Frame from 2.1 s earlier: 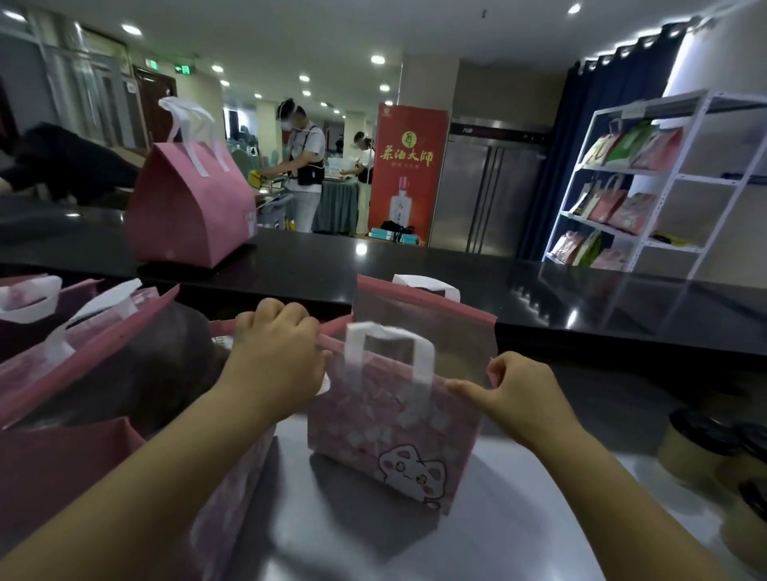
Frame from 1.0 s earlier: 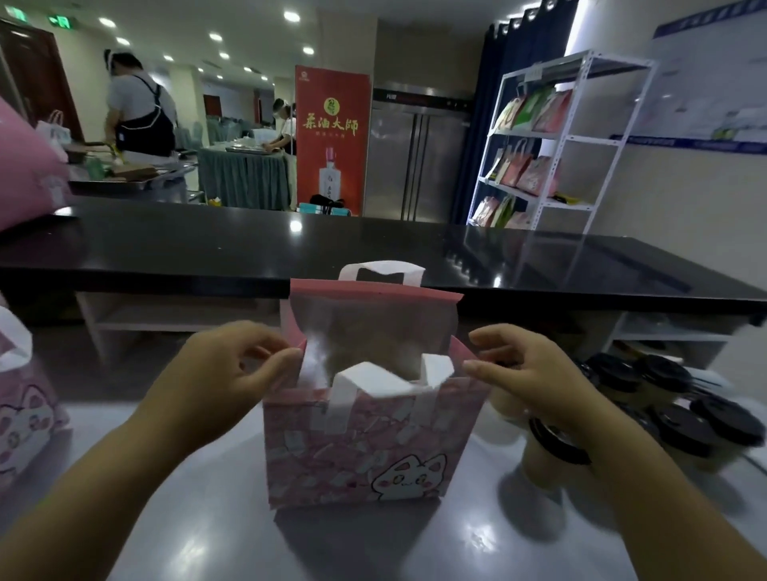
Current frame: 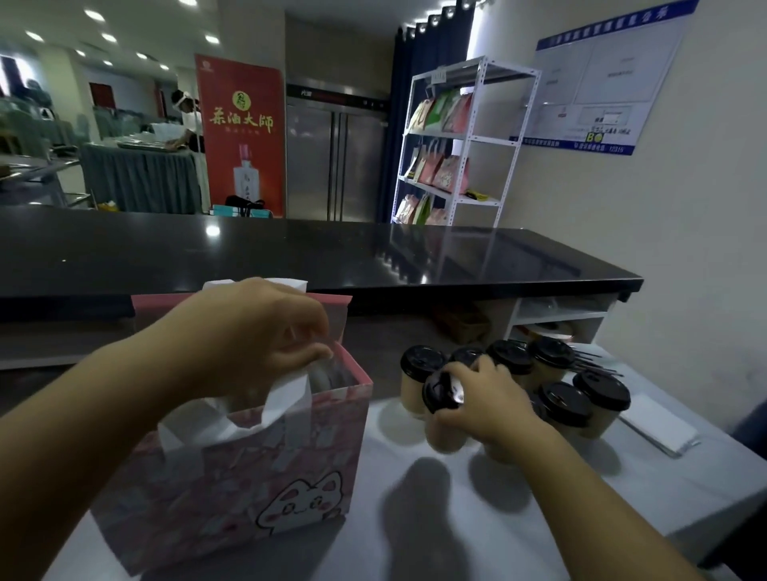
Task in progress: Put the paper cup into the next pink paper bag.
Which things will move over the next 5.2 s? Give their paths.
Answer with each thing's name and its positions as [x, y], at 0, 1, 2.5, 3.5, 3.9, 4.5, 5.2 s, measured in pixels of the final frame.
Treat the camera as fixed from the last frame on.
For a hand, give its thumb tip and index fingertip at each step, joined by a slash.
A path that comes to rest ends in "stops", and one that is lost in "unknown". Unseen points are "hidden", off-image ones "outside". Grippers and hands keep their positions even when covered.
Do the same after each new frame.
paper cup with black lid: [446, 411] [193, 324] [195, 434] [205, 428] stops
paper cup with black lid: [418, 379] [418, 379] [418, 379] [420, 373] [415, 368] [334, 220] [268, 370]
left hand: [330, 353]/[329, 344] [149, 365]/[159, 362] [116, 410]/[143, 298] [375, 316]/[381, 296] [370, 309]/[363, 303] [227, 331]/[231, 318] [158, 418]/[172, 300]
right hand: [437, 410]/[445, 368] [247, 369]/[217, 301] [220, 424]/[164, 415] [424, 371]/[418, 334] [410, 367]/[401, 332] [350, 204]/[333, 156] [269, 384]/[209, 342]

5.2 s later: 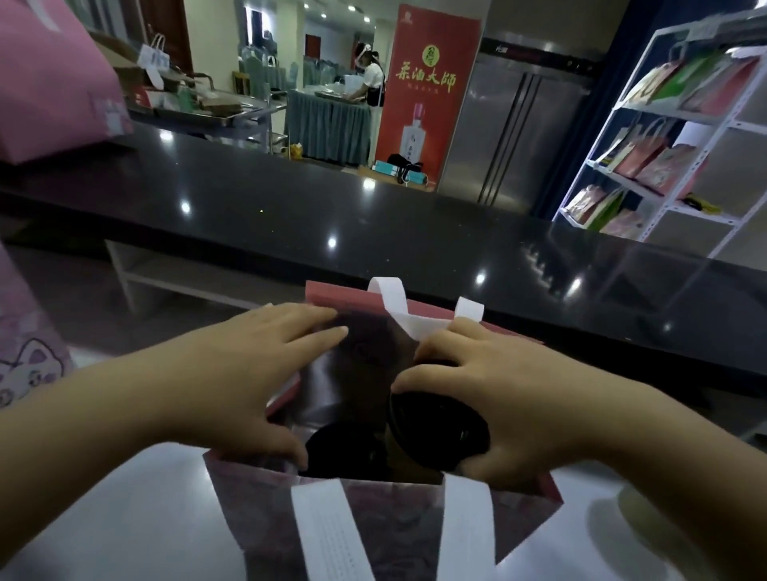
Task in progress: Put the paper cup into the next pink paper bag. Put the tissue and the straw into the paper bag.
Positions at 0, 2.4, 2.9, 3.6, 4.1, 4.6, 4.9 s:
left hand: [313, 469]/[359, 323] outside outside outside outside outside outside
right hand: [441, 468]/[382, 381] outside outside outside outside outside outside

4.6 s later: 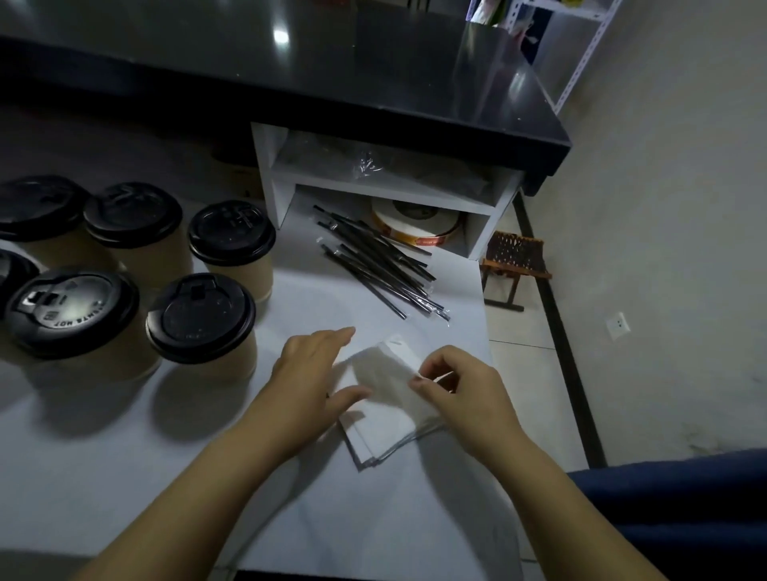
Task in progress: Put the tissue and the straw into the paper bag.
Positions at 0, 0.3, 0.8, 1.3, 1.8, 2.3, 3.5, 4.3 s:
white tissue: [386, 398] [382, 408] [368, 426] [374, 432] [387, 413] [376, 381] [370, 335] outside
wrapped black straw: hidden hidden hidden hidden hidden hidden [415, 240] outside
left hand: [369, 386]/[355, 325] [350, 371]/[354, 376] [345, 376]/[359, 380] [354, 383]/[363, 384] [365, 376]/[372, 372] [358, 347]/[365, 322] [361, 325]/[364, 315] outside
right hand: [410, 378]/[421, 381] [409, 359]/[418, 379] [410, 380]/[421, 365] [406, 379]/[421, 368] [426, 362]/[432, 367] [418, 314]/[422, 323] [447, 249]/[440, 248] outside

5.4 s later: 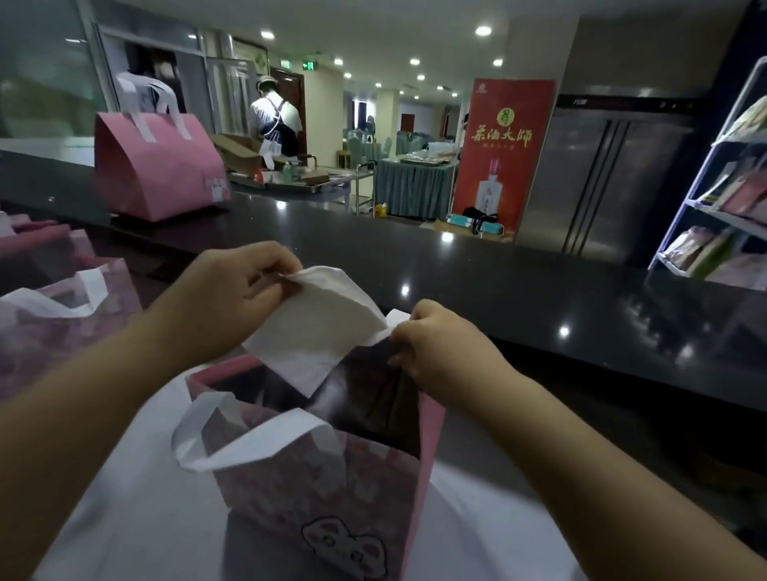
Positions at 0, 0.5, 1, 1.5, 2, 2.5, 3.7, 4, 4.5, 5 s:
pink cat-print paper bag: [324, 467] [324, 467] [324, 467] [311, 456] [325, 454] [327, 459] [338, 456] [334, 452] [330, 442] [339, 444]
white tissue: [314, 329] [320, 340] [334, 372] hidden hidden hidden hidden hidden hidden hidden
wrapped black straw: [391, 389] [398, 413] [398, 413] [398, 413] hidden hidden hidden hidden hidden hidden
left hand: [294, 286]/[309, 278] [300, 300]/[309, 301] [286, 344]/[302, 327] [228, 395]/[272, 313] [256, 424]/[276, 366] [276, 389]/[281, 383] [275, 387]/[288, 356] [280, 379]/[293, 340] [256, 385]/[259, 348] [245, 413]/[260, 396]
right hand: [389, 349]/[391, 338] [365, 330]/[369, 333] [347, 350]/[357, 327] [320, 424]/[402, 364] [357, 433]/[377, 406] [363, 429]/[352, 416] [388, 413]/[385, 375] [360, 414]/[427, 362] [380, 466]/[386, 430] [391, 487]/[389, 459]

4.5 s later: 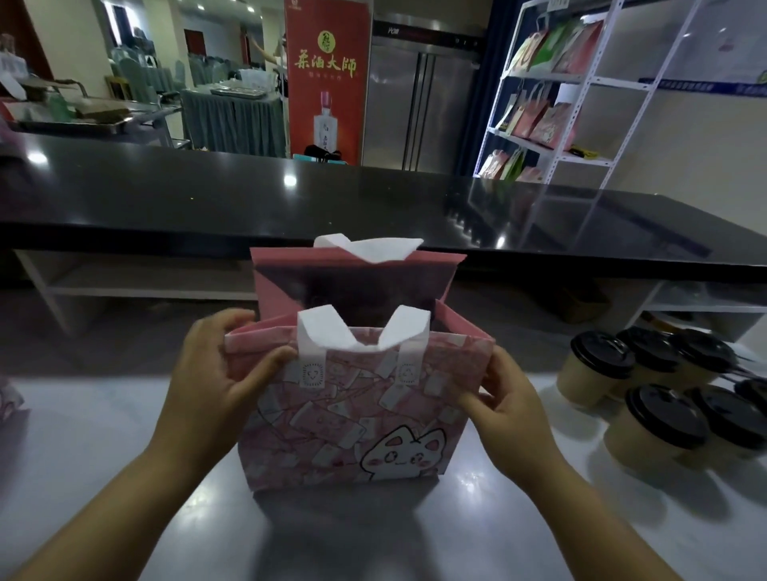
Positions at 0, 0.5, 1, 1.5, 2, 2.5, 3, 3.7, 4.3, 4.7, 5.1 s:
pink cat-print paper bag: [356, 389] [354, 393] [354, 393] [355, 397] [351, 404] [346, 407] [346, 411] [348, 417] [342, 423] [340, 427] [334, 397]
left hand: [298, 353]/[265, 315] [280, 391]/[283, 369] [267, 409]/[277, 385] [264, 366]/[284, 354] [285, 354]/[304, 336] [278, 351]/[298, 335] [268, 365]/[289, 325] [308, 350]/[324, 331] [322, 351]/[307, 341] [279, 352]/[292, 343] [231, 343]/[249, 323]
right hand: [447, 380]/[453, 345] [447, 397]/[440, 375] [442, 439]/[423, 406] [445, 381]/[432, 354] [443, 341]/[415, 318] [437, 331]/[404, 309] [434, 345]/[421, 311] [398, 339]/[409, 328] [381, 354]/[420, 345] [433, 348]/[416, 350] [414, 311]/[405, 312]

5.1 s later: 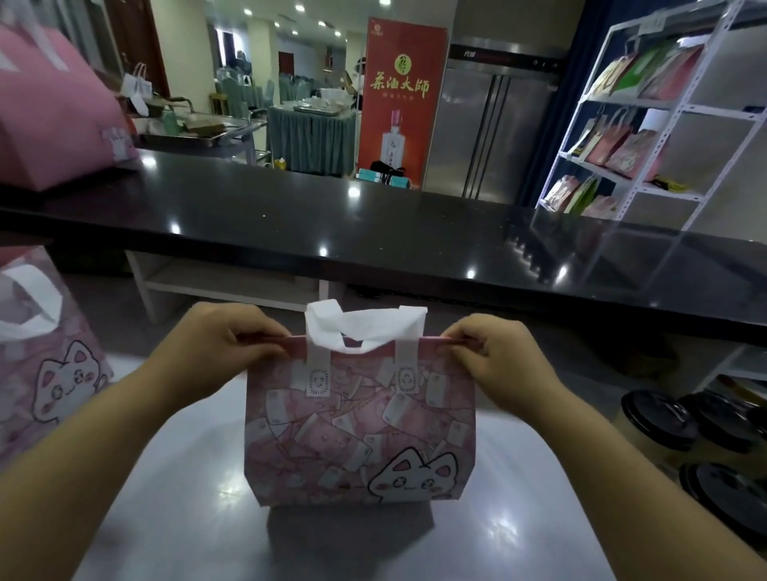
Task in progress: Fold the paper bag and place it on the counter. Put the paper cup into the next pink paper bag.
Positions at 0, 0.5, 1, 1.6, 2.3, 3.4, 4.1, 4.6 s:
pink cat-print paper bag: [360, 419] [255, 291] [157, 119] [164, 154] [99, 137] [93, 127] stops
pink cat-print paper bag: [46, 353] [46, 353] [46, 353] [46, 353] [46, 353] [46, 353] outside [97, 427]
left hand: [278, 354]/[295, 340] [109, 200]/[132, 159] [49, 65]/[50, 40] [128, 172]/[129, 120] [31, 132]/[26, 113] outside outside outside
right hand: [447, 346]/[438, 346] [338, 191]/[332, 177] outside [171, 145]/[163, 91] [115, 146]/[107, 88] [30, 264]/outside [87, 297]/[93, 294] [252, 355]/[247, 352]

